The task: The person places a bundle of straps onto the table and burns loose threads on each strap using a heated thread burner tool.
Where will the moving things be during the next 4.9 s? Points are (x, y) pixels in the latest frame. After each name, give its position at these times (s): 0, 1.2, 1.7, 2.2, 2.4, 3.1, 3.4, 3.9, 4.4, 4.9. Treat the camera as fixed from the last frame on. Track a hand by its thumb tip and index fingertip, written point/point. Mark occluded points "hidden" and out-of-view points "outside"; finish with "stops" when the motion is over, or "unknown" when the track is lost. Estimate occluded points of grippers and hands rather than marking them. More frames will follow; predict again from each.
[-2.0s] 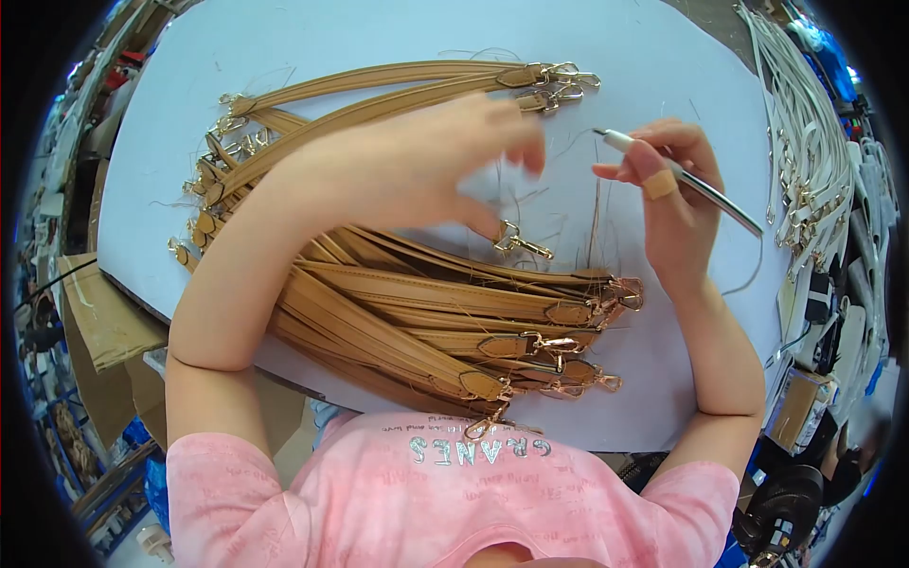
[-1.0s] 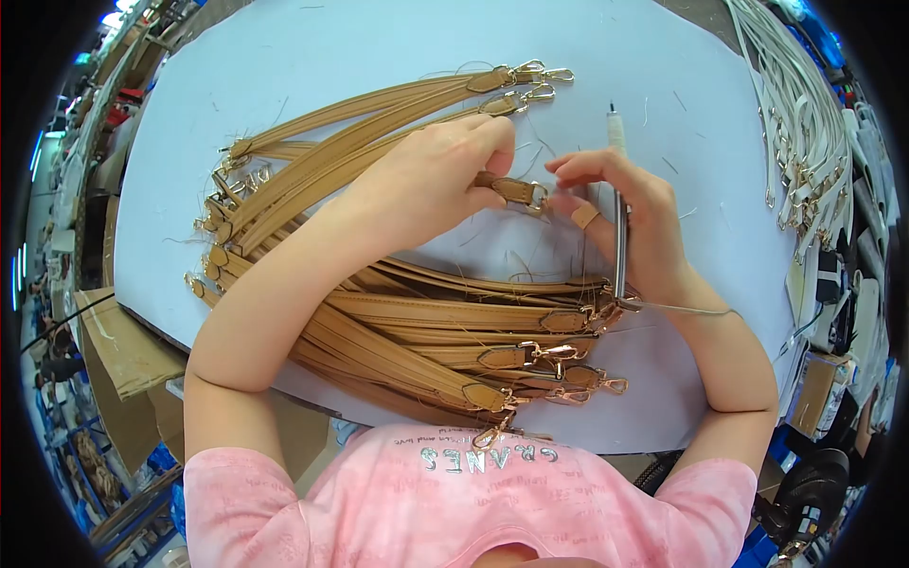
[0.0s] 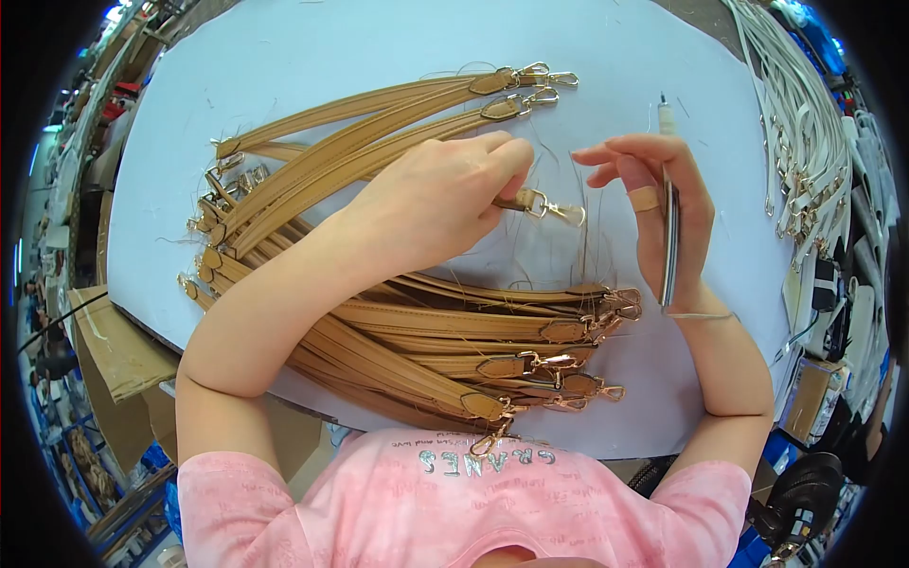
corded silver thread burner pen: (669, 206) (598, 232) (662, 190) (636, 209) (635, 209) (641, 194) (639, 193) (642, 198) stops
left hand: (500, 210)/(495, 183) (524, 191)/(522, 183) (526, 206)/(529, 191) (520, 199)/(513, 184) (519, 196)/(513, 181) (522, 177)/(521, 180) (523, 177)/(521, 180) (512, 201)/(510, 189) (510, 206)/(510, 194) (512, 175)/(503, 158)
right hand: (598, 173)/(603, 151) (556, 230)/(567, 208) (623, 166)/(596, 184) (555, 207)/(570, 205) (554, 207)/(571, 205) (563, 187)/(573, 189) (561, 189)/(572, 189) (577, 190)/(589, 193) (557, 209)/(572, 205) (556, 208)/(571, 203)

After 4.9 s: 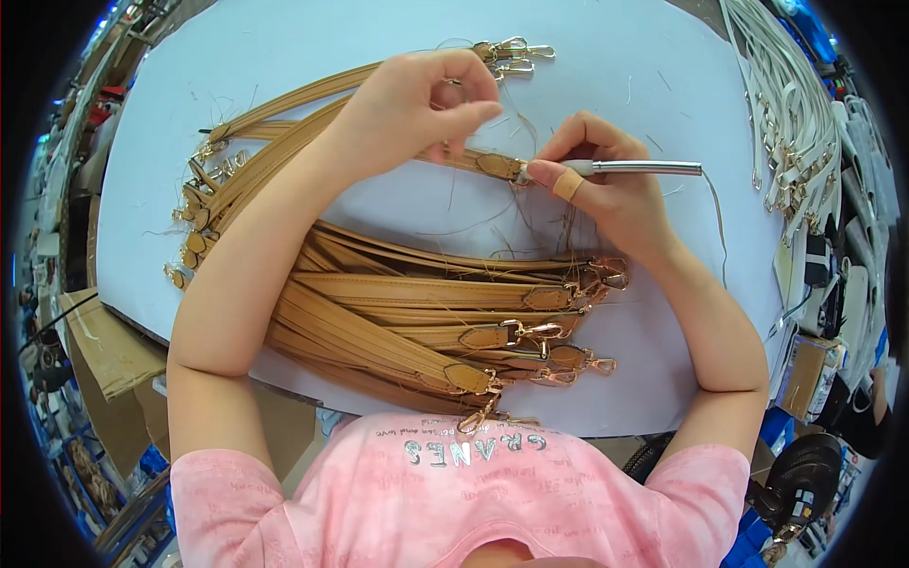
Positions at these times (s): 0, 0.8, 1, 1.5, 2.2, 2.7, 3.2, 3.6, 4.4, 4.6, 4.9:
corded silver thread burner pen: (618, 168) (616, 170) (616, 167) (682, 120) (657, 138) (617, 182) (615, 181) (618, 169) (668, 164) (668, 206) (617, 236)
tan strap with gold clasps: (472, 160) (474, 162) (488, 165) (472, 160) (472, 174) (482, 172) (481, 173) (486, 175) (329, 102) stops
tan strap with gold clasps: hidden hidden hidden hidden hidden hidden hidden hidden (425, 290) (414, 294) (327, 164)
left hand: (489, 144)/(480, 128) (486, 164)/(485, 154) (495, 161)/(490, 145) (498, 194)/(492, 171) (504, 201)/(534, 191) (497, 172)/(499, 173) (498, 164)/(499, 167) (498, 156)/(497, 159) (503, 166)/(497, 146) (507, 291)/(508, 274) (457, 174)/(443, 157)
right hand: (535, 175)/(549, 169) (534, 177)/(548, 171) (537, 172)/(552, 168) (646, 97)/(634, 97) (627, 129)/(613, 124) (548, 188)/(566, 185) (545, 186)/(564, 183) (551, 169)/(565, 170) (626, 134)/(606, 133) (637, 159)/(603, 145) (584, 205)/(558, 197)

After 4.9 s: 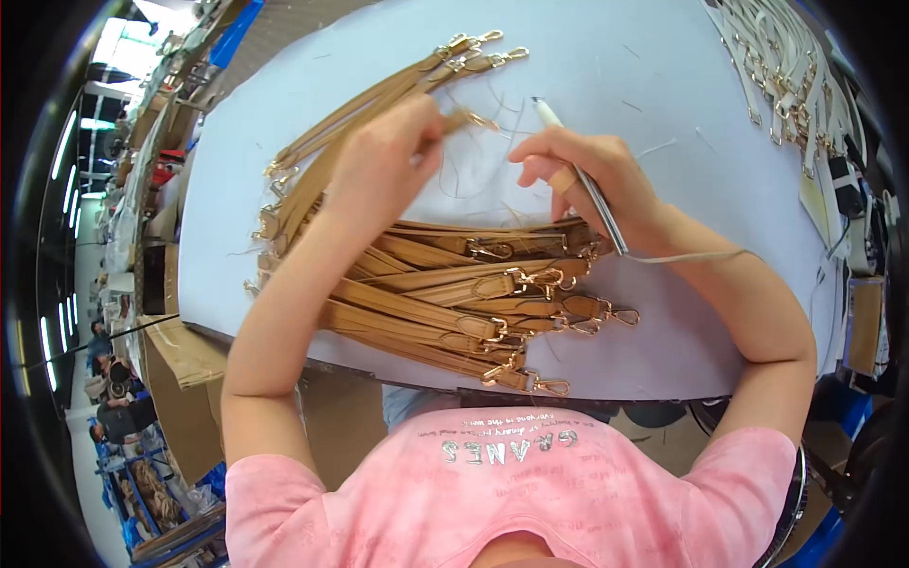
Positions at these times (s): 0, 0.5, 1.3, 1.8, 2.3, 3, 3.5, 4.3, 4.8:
corded silver thread burner pen: (584, 176) (580, 165) (572, 119) (565, 135) (565, 136) (570, 139) (571, 143) (574, 144) (571, 129)
tan strap with gold clasps: (362, 170) (420, 215) (420, 207) (439, 205) (425, 207) (407, 216) (407, 215) (387, 215) (383, 217)
left hand: (455, 163)/(440, 151) (483, 202)/(475, 191) (485, 173)/(493, 168) (485, 174)/(483, 176) (484, 161)/(488, 163) (492, 172)/(489, 170) (491, 163)/(487, 171) (488, 187)/(479, 182) (494, 192)/(483, 181)
right hand: (545, 157)/(526, 158) (535, 151)/(529, 158) (534, 126)/(520, 129) (521, 154)/(534, 153) (519, 154)/(533, 152) (522, 158)/(534, 155) (519, 164)/(530, 157) (522, 169)/(536, 163) (527, 149)/(542, 149)

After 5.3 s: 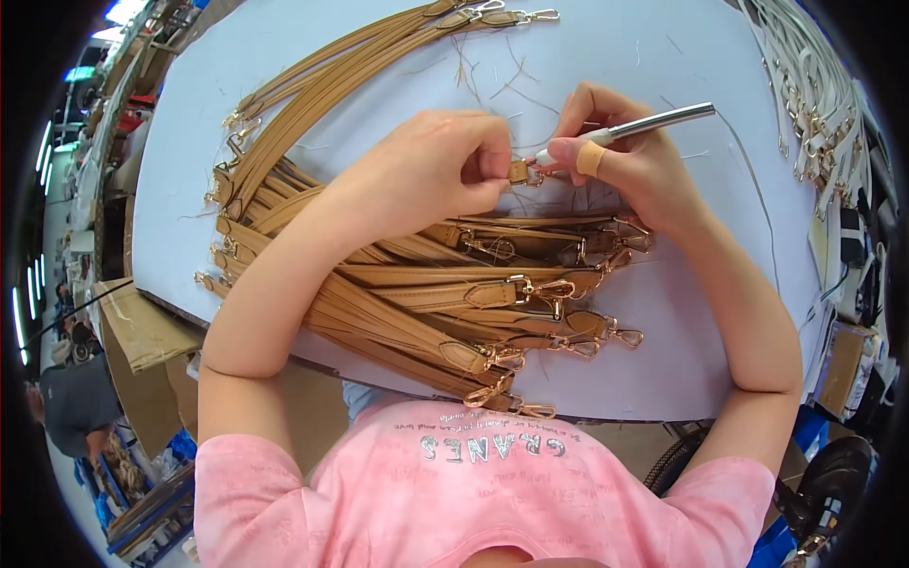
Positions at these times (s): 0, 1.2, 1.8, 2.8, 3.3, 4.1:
corded silver thread burner pen: (623, 131) (612, 147) (668, 148) (637, 168) (611, 168) (600, 172)
tan strap with gold clasps: (376, 187) (378, 187) (374, 181) (318, 188) (319, 193) (330, 192)
left hand: (495, 184)/(485, 170) (499, 179)/(486, 171) (491, 164)/(482, 154) (481, 159)/(487, 149) (503, 170)/(511, 156) (502, 175)/(516, 151)
right hand: (556, 151)/(574, 148) (541, 177)/(554, 166) (583, 131)/(582, 107) (590, 147)/(583, 133) (574, 150)/(559, 123) (569, 156)/(556, 154)

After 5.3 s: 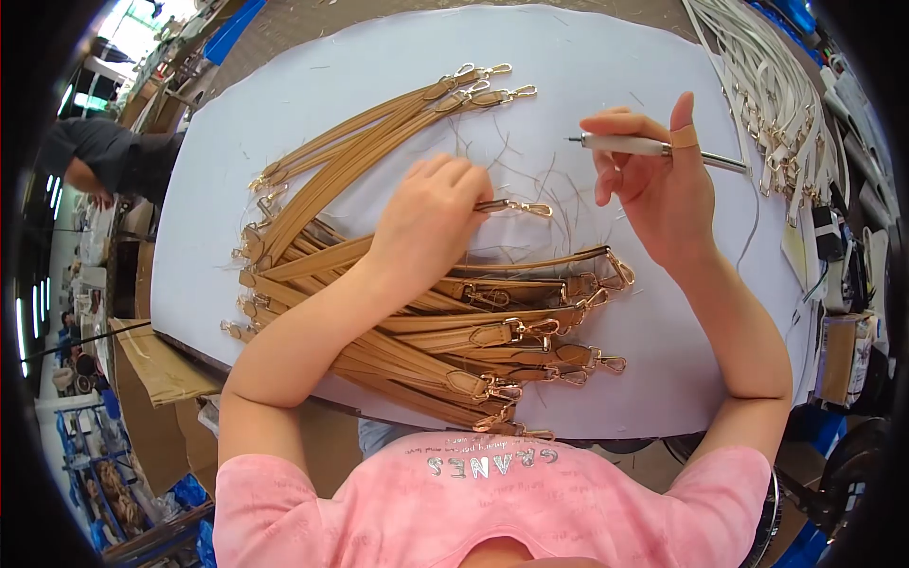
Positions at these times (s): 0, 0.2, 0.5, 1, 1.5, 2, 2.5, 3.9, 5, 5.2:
corded silver thread burner pen: (660, 149) (629, 166) (594, 184) (589, 194) (594, 198) (587, 206) (588, 190) (592, 186) (617, 177) (610, 184)
tan strap with gold clasps: (358, 250) (365, 250) (372, 249) (357, 241) (361, 240) (364, 239) (357, 240) (349, 234) (356, 163) (356, 163)
left hand: (485, 201)/(484, 194) (489, 240)/(482, 227) (505, 240)/(499, 225) (502, 237)/(499, 232) (505, 229)/(501, 226) (506, 224)/(500, 227) (494, 221)/(490, 217) (484, 198)/(479, 196) (490, 247)/(491, 236) (498, 250)/(499, 234)
right hand: (681, 96)/(587, 117) (624, 118)/(569, 137) (550, 196)/(556, 198) (537, 213)/(552, 211) (536, 221)/(551, 216) (529, 230)/(544, 221) (530, 212)/(544, 208) (538, 195)/(550, 197) (571, 169)/(571, 169) (569, 193)/(573, 197)

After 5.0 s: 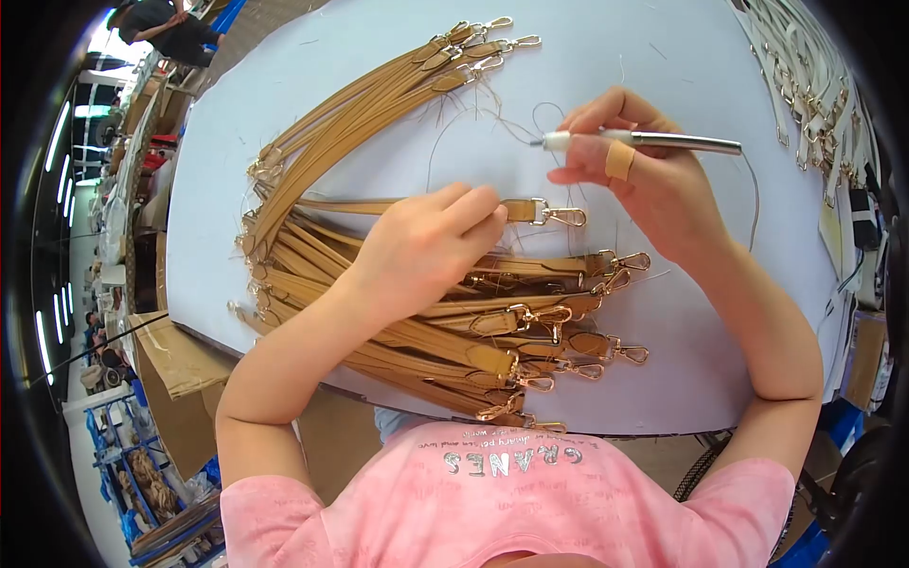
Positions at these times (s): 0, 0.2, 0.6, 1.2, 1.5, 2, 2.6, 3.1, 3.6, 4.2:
corded silver thread burner pen: (639, 139) (631, 147) (629, 164) (617, 192) (613, 195) (615, 192) (624, 174) (619, 183) (643, 158) (614, 159)
tan strap with gold clasps: (381, 207) (368, 203) (384, 196) (386, 189) (385, 188) (378, 187) (387, 189) (384, 188) (374, 190) (398, 159)
left hand: (493, 223)/(493, 210) (502, 225)/(502, 207) (517, 219)/(510, 210) (510, 215)/(505, 201) (512, 212)/(504, 202) (513, 203)/(501, 198) (523, 195)/(516, 190) (521, 192)/(511, 194) (506, 205)/(505, 184) (505, 205)/(500, 189)
right hand: (581, 130)/(582, 130) (581, 159)/(587, 163) (564, 182)/(584, 183) (548, 217)/(568, 205) (546, 218)/(568, 206) (548, 215)/(568, 206) (559, 181)/(580, 184) (552, 198)/(573, 191) (574, 162)/(585, 161) (557, 173)/(568, 172)

